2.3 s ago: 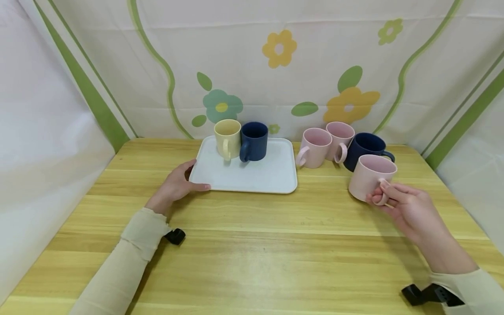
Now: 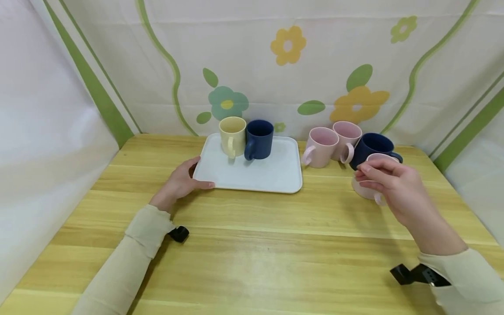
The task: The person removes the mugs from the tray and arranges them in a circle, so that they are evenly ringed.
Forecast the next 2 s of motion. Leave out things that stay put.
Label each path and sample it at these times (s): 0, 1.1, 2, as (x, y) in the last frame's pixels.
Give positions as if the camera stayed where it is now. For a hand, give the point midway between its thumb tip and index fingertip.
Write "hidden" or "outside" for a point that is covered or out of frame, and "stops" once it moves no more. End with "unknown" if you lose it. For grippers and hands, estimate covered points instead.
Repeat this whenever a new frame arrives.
right hand: (364, 169) (276, 151) (251, 151)

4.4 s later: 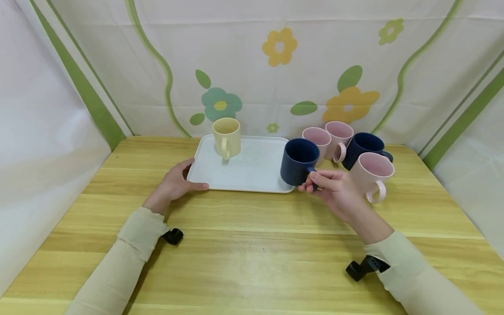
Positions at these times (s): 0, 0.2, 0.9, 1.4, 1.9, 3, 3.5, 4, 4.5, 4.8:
dark blue mug: (299, 162) (309, 164) (324, 170) stops
right hand: (311, 180) (320, 182) (334, 185) (331, 186) (329, 182) (339, 181) (344, 176) (331, 161) (294, 154) (274, 152)

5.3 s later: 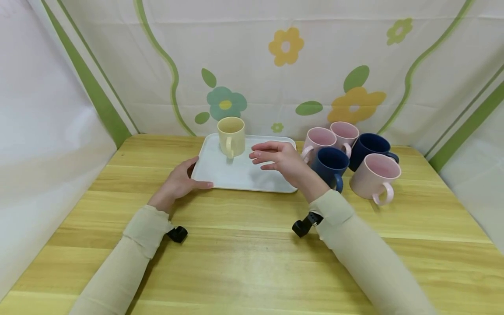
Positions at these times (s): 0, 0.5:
right hand: (253, 151) (240, 147)

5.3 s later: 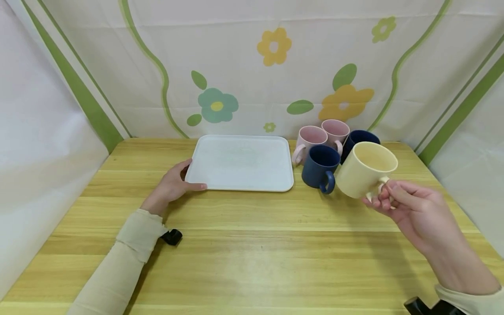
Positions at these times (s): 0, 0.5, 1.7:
yellow mug: (365, 171) (357, 176) (348, 184)
right hand: (388, 192) (378, 195) (359, 198)

